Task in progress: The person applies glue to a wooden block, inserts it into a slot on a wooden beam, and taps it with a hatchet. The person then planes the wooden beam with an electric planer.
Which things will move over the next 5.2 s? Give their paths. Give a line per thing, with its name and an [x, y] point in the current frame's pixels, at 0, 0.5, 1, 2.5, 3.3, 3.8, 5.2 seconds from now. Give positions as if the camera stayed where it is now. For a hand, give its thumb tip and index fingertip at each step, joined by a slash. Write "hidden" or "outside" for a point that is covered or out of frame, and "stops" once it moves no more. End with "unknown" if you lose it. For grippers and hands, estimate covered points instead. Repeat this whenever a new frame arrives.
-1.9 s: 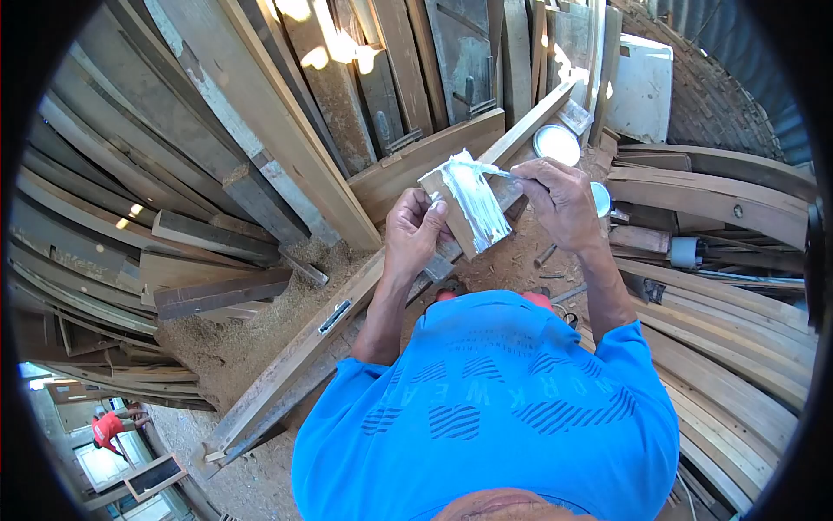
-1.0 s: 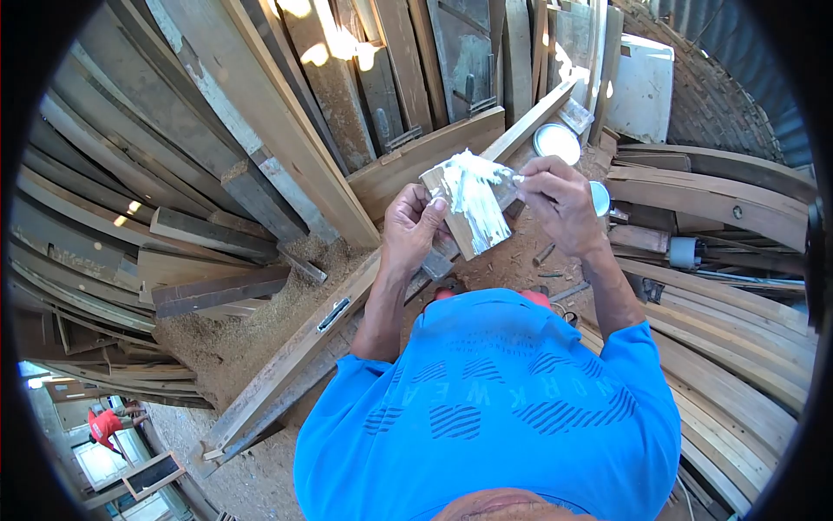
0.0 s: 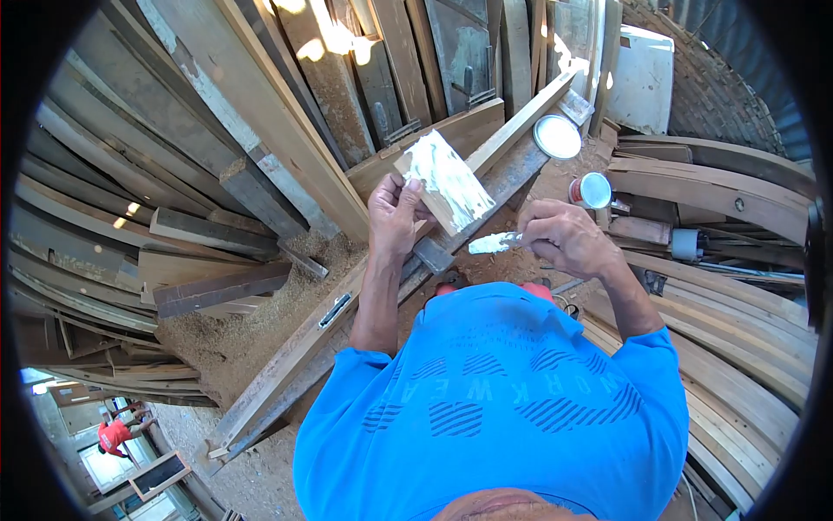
small wooden block: [444, 182] [458, 176] [476, 193] [428, 179] [455, 170] [560, 161] [604, 103]
glue spreading knife: [510, 240] [535, 158] [516, 190] [493, 180] [539, 191] [597, 169] [608, 126]
left hand: [416, 180]/[417, 185] [437, 190]/[431, 174] [445, 207]/[458, 196] [415, 192]/[409, 172] [430, 181]/[434, 174] [552, 175]/[542, 170] [585, 107]/[601, 94]
right hand: [531, 244]/[530, 239] [557, 174]/[554, 163] [543, 200]/[538, 192] [510, 201]/[506, 190] [549, 205]/[548, 198] [612, 176]/[610, 175] [617, 129]/[614, 127]

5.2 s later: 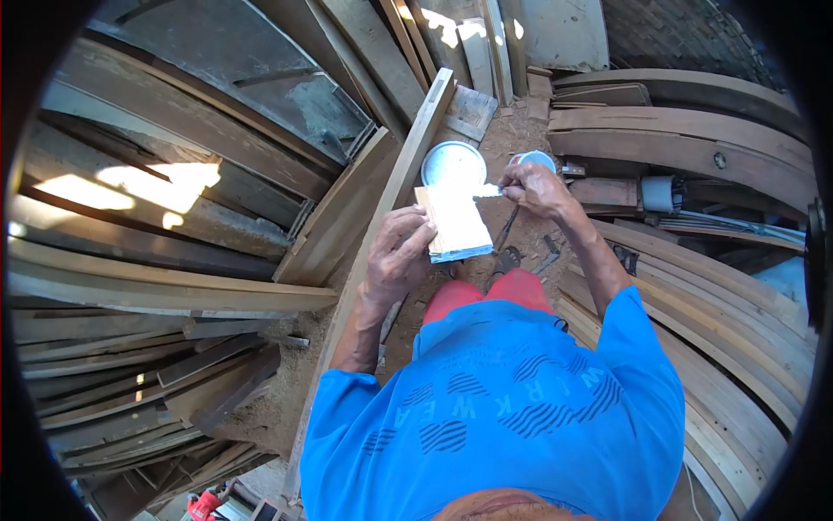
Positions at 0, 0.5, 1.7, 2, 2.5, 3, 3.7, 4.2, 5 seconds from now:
small wooden block: [453, 223] [447, 208] [505, 230] [502, 232] [502, 232] [509, 226] [505, 225] [504, 215] [422, 197]
glue spreading knife: [493, 190] [498, 162] [563, 169] [559, 168] [558, 161] [567, 161] [541, 163] stops
round white bucket lid: [454, 169] [454, 169] [537, 171] stops
left hand: [425, 239]/[437, 226] [426, 216]/[430, 204] [493, 228]/[492, 226] [489, 231]/[488, 228] [490, 232]/[488, 230] [498, 225]/[496, 224] [494, 225]/[491, 222] [494, 218]/[490, 215] [416, 211]/[405, 198]
right hand: [507, 192]/[506, 183] [489, 167]/[501, 168] [554, 171]/[555, 172] [551, 172]/[552, 173] [553, 165]/[555, 167] [557, 163]/[561, 164] [533, 162]/[542, 164] [537, 181]/[548, 174] [508, 187]/[505, 181]

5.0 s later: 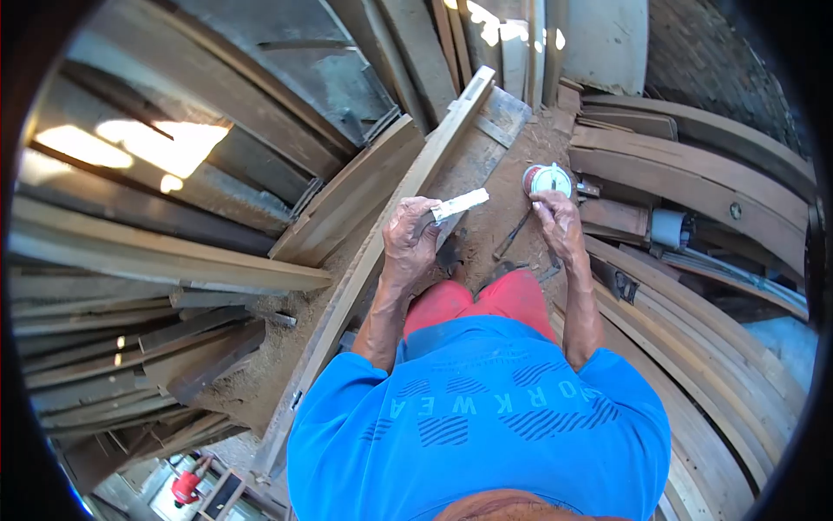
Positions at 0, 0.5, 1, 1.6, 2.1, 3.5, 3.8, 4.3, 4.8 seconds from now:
small wooden block: [456, 206] [401, 305] [353, 365] [281, 414] [270, 425] [267, 430] [274, 421] [282, 415] [285, 413]
left hand: [446, 219]/[438, 203] [373, 322]/[383, 297] [338, 384]/[343, 368] [278, 425]/[279, 419] [266, 432]/[262, 424] [271, 437]/[262, 431] [278, 425]/[274, 418] [283, 424]/[275, 416] [284, 421]/[278, 415]
right hand: [538, 206]/[535, 199] [483, 262]/[473, 247] [436, 315]/[427, 305] [339, 392]/[335, 382] [315, 410]/[312, 401] [283, 400]/[273, 391] [279, 422]/[262, 415] [284, 410]/[271, 403] [291, 407]/[275, 398]

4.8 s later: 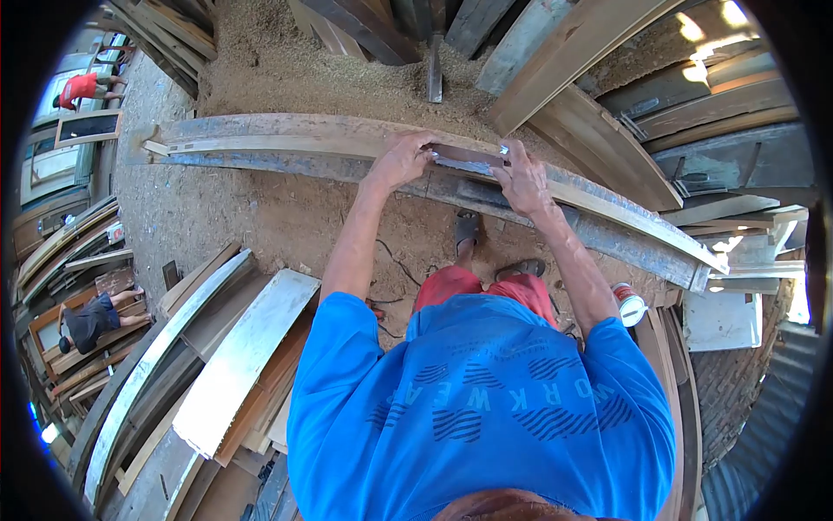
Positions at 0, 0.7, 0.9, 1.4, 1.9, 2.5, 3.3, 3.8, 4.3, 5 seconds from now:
dark hatchet: [505, 202] [505, 202] [505, 202] [534, 213] [532, 227] [556, 220] [481, 177] [482, 174] [499, 182] [472, 177]
right hand: [497, 172]/[506, 143] [502, 165]/[509, 148] [500, 160]/[508, 146] [528, 212]/[537, 200] [514, 219]/[531, 214] [517, 246]/[557, 224] [469, 214]/[487, 210] [466, 221]/[484, 217] [486, 226]/[502, 223] [466, 216]/[483, 212]

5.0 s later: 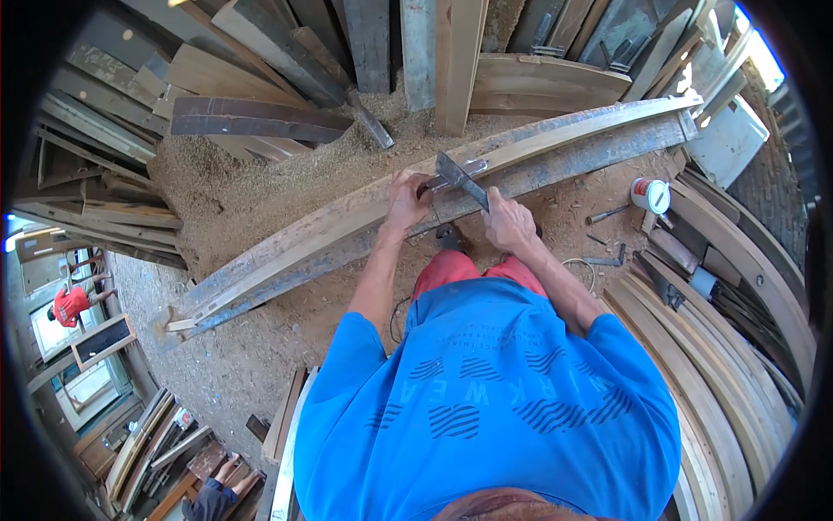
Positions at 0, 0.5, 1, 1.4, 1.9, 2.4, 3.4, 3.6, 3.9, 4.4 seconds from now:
dark hatchet: [465, 182] [492, 166] [481, 170] [464, 179] [464, 173] [494, 163] [463, 179] [479, 171] [485, 163] [461, 178]
right hand: [484, 213]/[494, 202] [507, 209]/[517, 200] [491, 208]/[501, 195] [481, 213]/[491, 201] [488, 212]/[497, 200] [504, 203]/[516, 191] [488, 211]/[496, 199] [495, 209]/[506, 197] [502, 202]/[513, 192] [486, 211]/[494, 200]

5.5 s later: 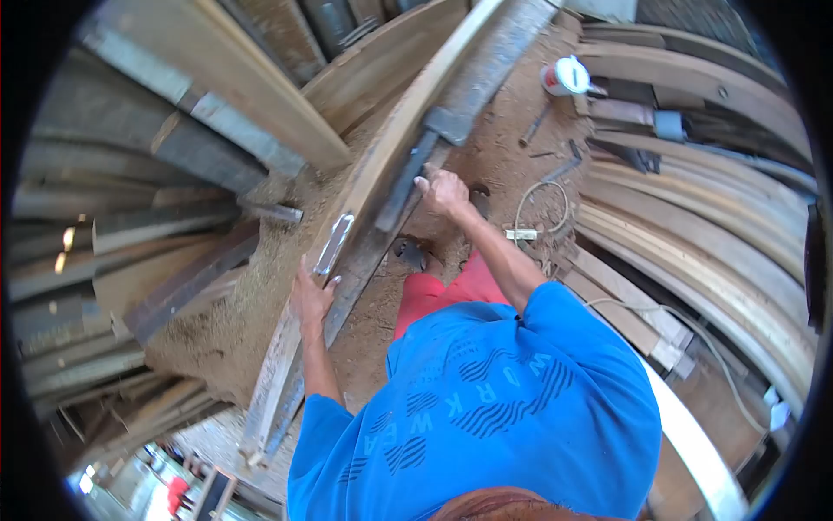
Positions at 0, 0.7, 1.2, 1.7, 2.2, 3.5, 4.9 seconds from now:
small wood scrap: hidden hidden [508, 152] [483, 149] [496, 161] [379, 320] [325, 319]
left hand: [338, 282]/[299, 256] [400, 119]/[373, 107] [349, 139]/[323, 144] [326, 150]/[297, 161] [420, 118]/[376, 102] [343, 291]/[377, 307] [319, 314]/[310, 323]
right hand: [418, 182]/[431, 171] [507, 188]/[511, 185] [510, 156]/[507, 150] [486, 149]/[486, 143] [500, 169]/[496, 171] [368, 316]/[380, 332] [330, 321]/[323, 305]

